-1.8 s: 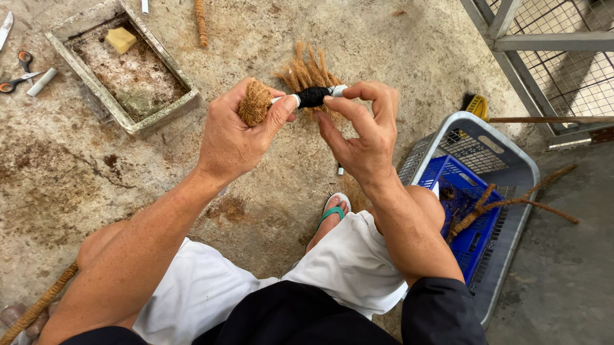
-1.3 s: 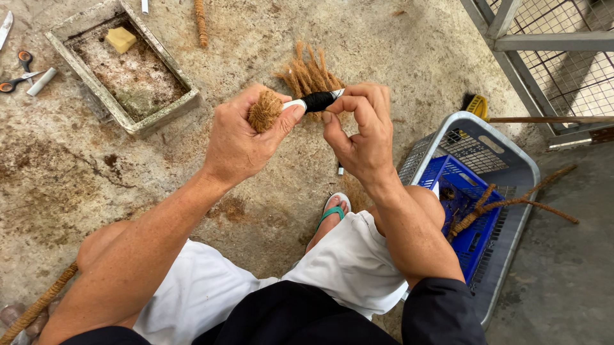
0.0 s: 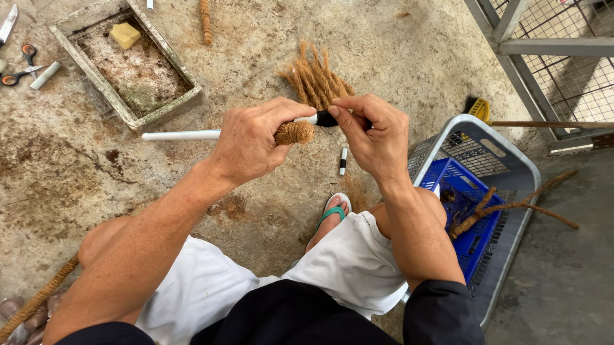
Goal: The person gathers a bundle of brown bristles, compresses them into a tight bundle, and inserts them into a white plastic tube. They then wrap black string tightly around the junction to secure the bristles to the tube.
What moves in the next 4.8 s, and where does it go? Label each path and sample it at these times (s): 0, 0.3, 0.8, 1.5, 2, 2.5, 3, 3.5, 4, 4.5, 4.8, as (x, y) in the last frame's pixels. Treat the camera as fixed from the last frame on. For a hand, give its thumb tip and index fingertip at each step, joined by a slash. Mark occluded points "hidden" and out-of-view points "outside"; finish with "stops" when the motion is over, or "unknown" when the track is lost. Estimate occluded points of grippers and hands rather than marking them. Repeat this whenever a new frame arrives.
white tube wrapped with brown fiber: (291, 133) (293, 133) (259, 106) (264, 109) (241, 97) (248, 108) (256, 116) (255, 117) (225, 98) (225, 98) (246, 118)
white spool of black string: (326, 118) (328, 121) (307, 127) (306, 120) (300, 93) (310, 98) (315, 102) (308, 106) (291, 99) (291, 91) (303, 95)
left hand: (295, 137)/(309, 112) (299, 140)/(311, 113) (289, 120)/(289, 118) (291, 114)/(291, 108) (279, 100)/(277, 91) (286, 108)/(283, 95) (292, 115)/(287, 104) (288, 113)/(283, 103) (269, 96)/(268, 91) (266, 96)/(263, 91) (279, 110)/(273, 97)
right hand: (332, 110)/(336, 102) (335, 106)/(339, 97) (334, 126)/(342, 122) (348, 116)/(352, 118) (336, 141)/(343, 121) (339, 115)/(346, 108) (327, 117)/(332, 114) (337, 124)/(342, 118) (330, 118)/(338, 110) (324, 118)/(344, 106) (333, 106)/(346, 95)

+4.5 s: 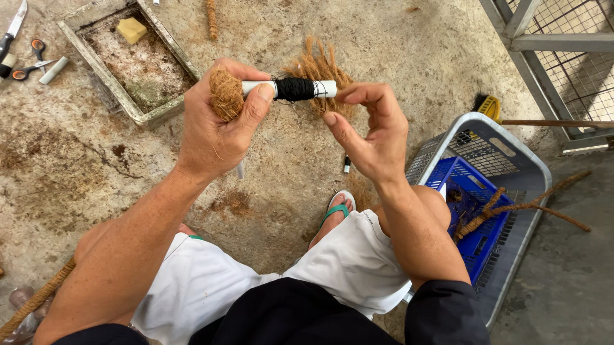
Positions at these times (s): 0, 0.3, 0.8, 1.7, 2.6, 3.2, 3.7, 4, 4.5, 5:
white tube wrapped with brown fiber: (225, 96) (247, 117) (253, 124) (221, 82) (239, 98) (251, 114) (226, 88) (215, 85) (185, 72) (228, 99)
white spool of black string: (293, 89) (305, 93) (303, 97) (287, 79) (296, 81) (301, 92) (274, 60) (273, 69) (241, 34) (289, 74)
left hand: (267, 94)/(264, 89) (281, 108)/(275, 95) (283, 111)/(277, 97) (260, 80)/(260, 79) (273, 95)/(265, 86) (276, 111)/(270, 94) (252, 83)/(244, 79) (247, 87)/(243, 83) (223, 62)/(216, 63) (265, 98)/(260, 93)
right hand: (328, 117)/(348, 104) (337, 104)/(350, 93) (346, 94)/(345, 89) (404, 81)/(400, 79) (375, 105)/(387, 73) (367, 93)/(353, 92) (396, 90)/(389, 99) (457, 66)/(441, 74) (392, 75)/(392, 77) (310, 103)/(309, 82)

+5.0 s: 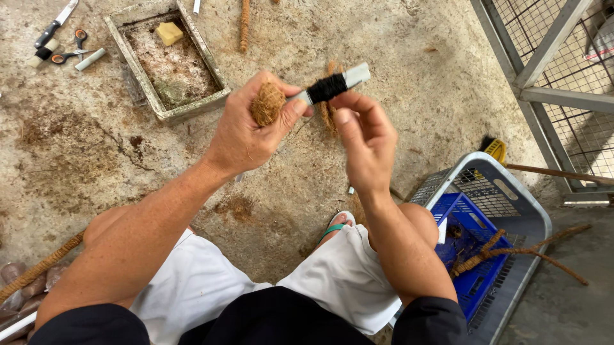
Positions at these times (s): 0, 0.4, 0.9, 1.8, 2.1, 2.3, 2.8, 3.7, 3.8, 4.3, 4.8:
white tube wrapped with brown fiber: (267, 104) (272, 103) (278, 107) (270, 101) (269, 97) (277, 109) (275, 102) (285, 113) (286, 115) (257, 88) (260, 84)
white spool of black string: (326, 88) (342, 99) (329, 101) (350, 107) (363, 102) (358, 105) (366, 101) (347, 103) (340, 109) (357, 101) (368, 99)
left hand: (301, 107)/(296, 103) (306, 111)/(301, 93) (312, 114)/(302, 98) (306, 112)/(307, 113) (298, 106)/(298, 107) (307, 121)/(316, 101) (311, 122)/(311, 120) (319, 124)/(314, 101) (320, 127)/(315, 106) (287, 87)/(285, 94) (287, 88)/(286, 94)
right hand: (340, 117)/(340, 98) (365, 100)/(364, 84) (338, 113)/(348, 93) (377, 102)/(372, 87) (391, 99)/(387, 86) (388, 100)/(382, 86) (397, 95)/(387, 82) (370, 104)/(369, 88) (362, 109)/(361, 93) (385, 98)/(377, 85) (403, 94)/(390, 84)

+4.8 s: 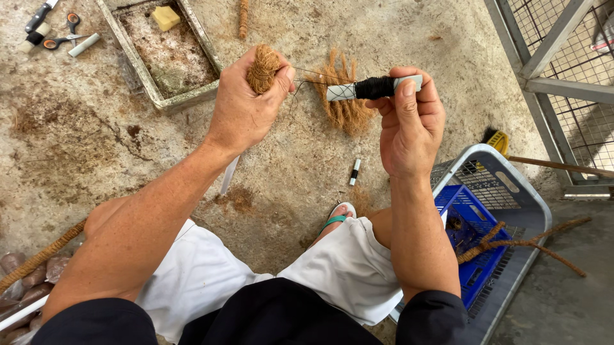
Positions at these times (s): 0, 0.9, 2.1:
white tube wrapped with brown fiber: (262, 72) (289, 103) (263, 81)
white spool of black string: (374, 88) (364, 98) (397, 84)
left hand: (290, 76)/(288, 82) (322, 122)/(323, 104) (294, 92)/(296, 88)
right hand: (411, 83)/(397, 73) (398, 92)/(384, 80) (433, 82)/(418, 74)

